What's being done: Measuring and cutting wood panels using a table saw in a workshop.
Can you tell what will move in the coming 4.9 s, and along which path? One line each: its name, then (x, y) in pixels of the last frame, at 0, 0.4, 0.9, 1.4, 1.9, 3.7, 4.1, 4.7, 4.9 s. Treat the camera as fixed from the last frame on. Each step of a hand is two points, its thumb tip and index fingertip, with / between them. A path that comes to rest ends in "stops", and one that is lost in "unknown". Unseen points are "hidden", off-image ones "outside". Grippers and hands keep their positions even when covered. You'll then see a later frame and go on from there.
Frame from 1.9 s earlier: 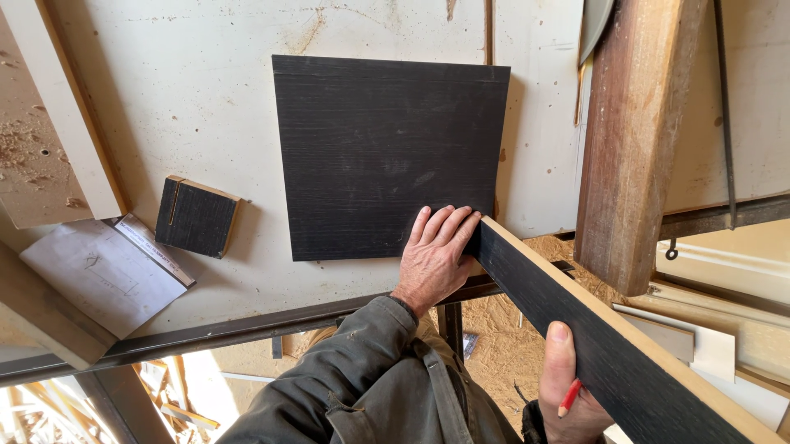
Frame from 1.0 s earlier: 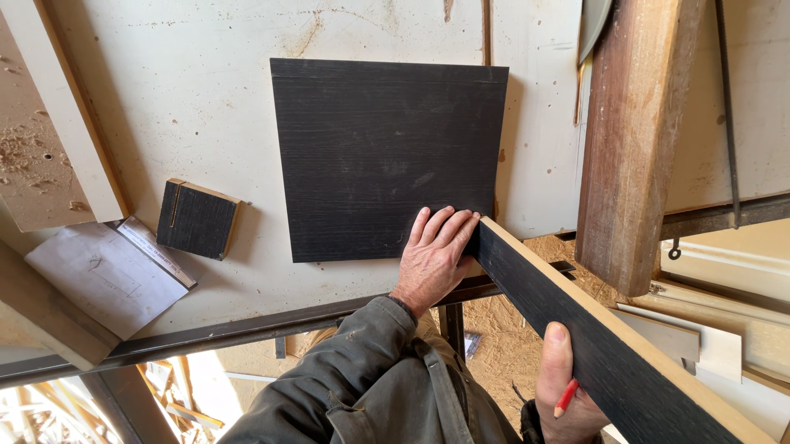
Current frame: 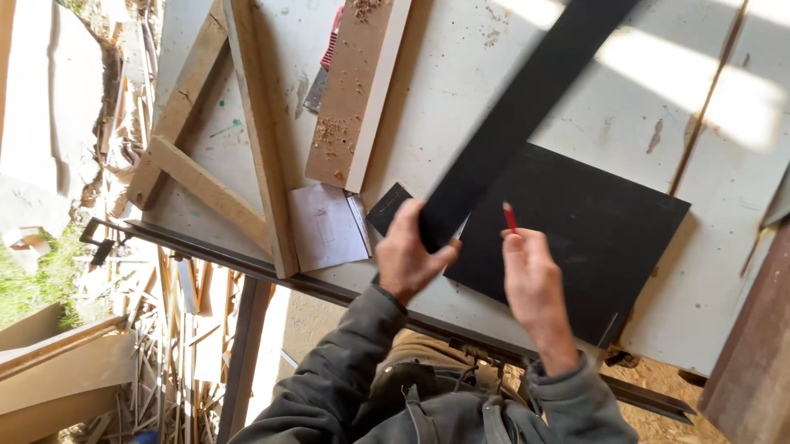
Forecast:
black square wood panel: (570, 247) (570, 247) (570, 247) (570, 247) (619, 233) (698, 314) (651, 300) (725, 353) (756, 371)
long black wood strip: (525, 105) (436, 96) (447, 91) (445, 128) stops
red pencil: (510, 220) (457, 200) (456, 190) (473, 187) (473, 187) (473, 187) (439, 210) (654, 331) (620, 373)
left hand: (455, 242)/(422, 199) (424, 207)/(392, 180) (423, 205)/(393, 176) (507, 270)/(483, 239) (503, 239)/(483, 223) (593, 258)/(584, 259) (626, 285)/(604, 282) (648, 300)/(585, 303) (648, 312)/(592, 304)
right hand: (513, 236)/(507, 236) (473, 216)/(475, 202) (488, 221)/(493, 206) (635, 358)/(660, 352) (626, 345)/(657, 338) (650, 246)/(668, 232) (468, 217)/(472, 212) (677, 354)/(690, 341) (633, 388)/(649, 386)

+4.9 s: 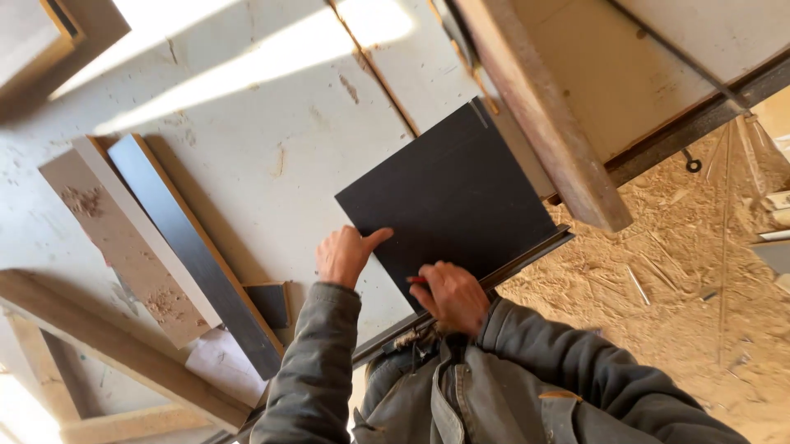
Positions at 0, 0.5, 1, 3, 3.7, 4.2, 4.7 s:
black square wood panel: (449, 206) (453, 212) (462, 217) (466, 209) (470, 184) (466, 178) (469, 173)
red pencil: (416, 280) (409, 305) (403, 321) hidden (419, 245) (418, 227) (423, 172)
left hand: (389, 230)/(360, 261) (380, 196)/(365, 186) (389, 189)/(375, 177) (414, 190)/(363, 161) (415, 187)/(365, 158) stops
right hand: (419, 286)/(424, 275) (411, 325)/(427, 306) (410, 319)/(422, 312) (415, 312)/(428, 315) (419, 262)/(423, 236) (412, 236)/(410, 209) (409, 163)/(412, 136)

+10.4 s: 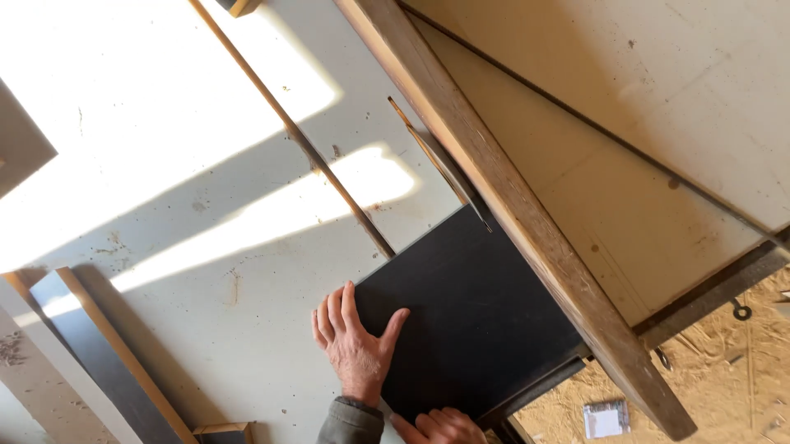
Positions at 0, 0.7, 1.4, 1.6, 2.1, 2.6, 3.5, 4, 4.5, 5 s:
black square wood panel: (467, 321) (464, 315) (467, 310) (456, 308) (446, 337) stops
red pencil: hidden hidden hidden (405, 439) outside outside outside outside stops
left hand: (403, 311)/(345, 284) (403, 311)/(344, 284) (404, 309)/(345, 283) (393, 313)/(327, 292) (363, 416)/(341, 386) (378, 413)/(365, 389) outside outside outside outside
right hand: (406, 436)/(398, 414) (404, 433)/(400, 413) (405, 437)/(402, 412) (413, 435)/(404, 406) outside outside outside/(351, 427) outside outside outside

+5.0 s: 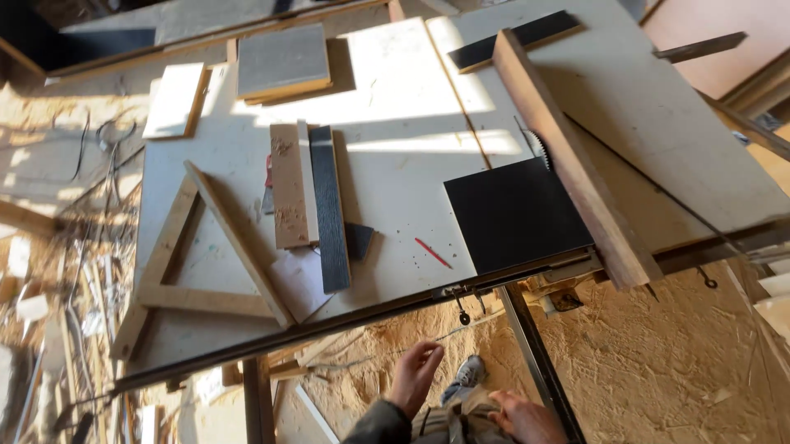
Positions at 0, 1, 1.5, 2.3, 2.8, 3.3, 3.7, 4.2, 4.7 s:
left hand: (441, 349)/(442, 347) (413, 368)/(413, 361) unknown
right hand: (493, 407)/(493, 389) (466, 429)/(470, 408) unknown

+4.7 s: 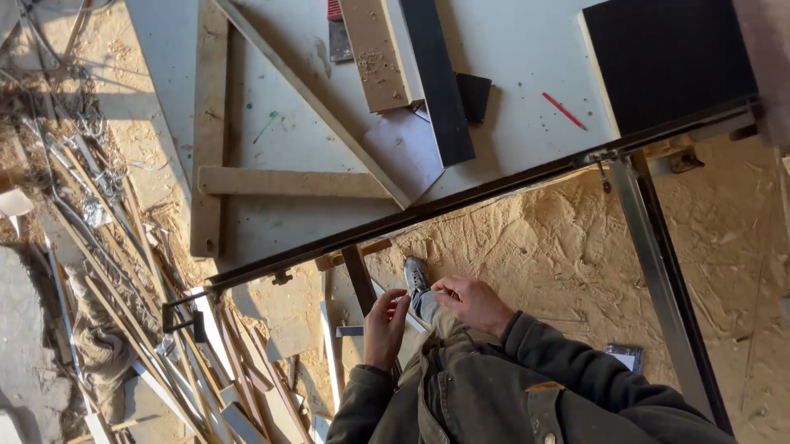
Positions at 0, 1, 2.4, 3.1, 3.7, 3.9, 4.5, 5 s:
red pencil: (564, 111) (564, 111) (564, 111) (564, 111) (577, 127) (612, 112) outside (785, 33)
left hand: (407, 300)/(404, 293) (460, 357)/(462, 342) (510, 341)/(505, 332) (517, 180)/(511, 172) (501, 156)/(505, 155) (530, 161)/(528, 157) (631, 168)/(606, 145) (620, 146)/(608, 145)
right hand: (436, 296)/(437, 288) (511, 424)/(515, 407) (541, 383)/(540, 370) (586, 270)/(582, 261) (593, 222)/(590, 215) (605, 202)/(602, 193) (654, 183)/(663, 158) (667, 141)/(658, 137)

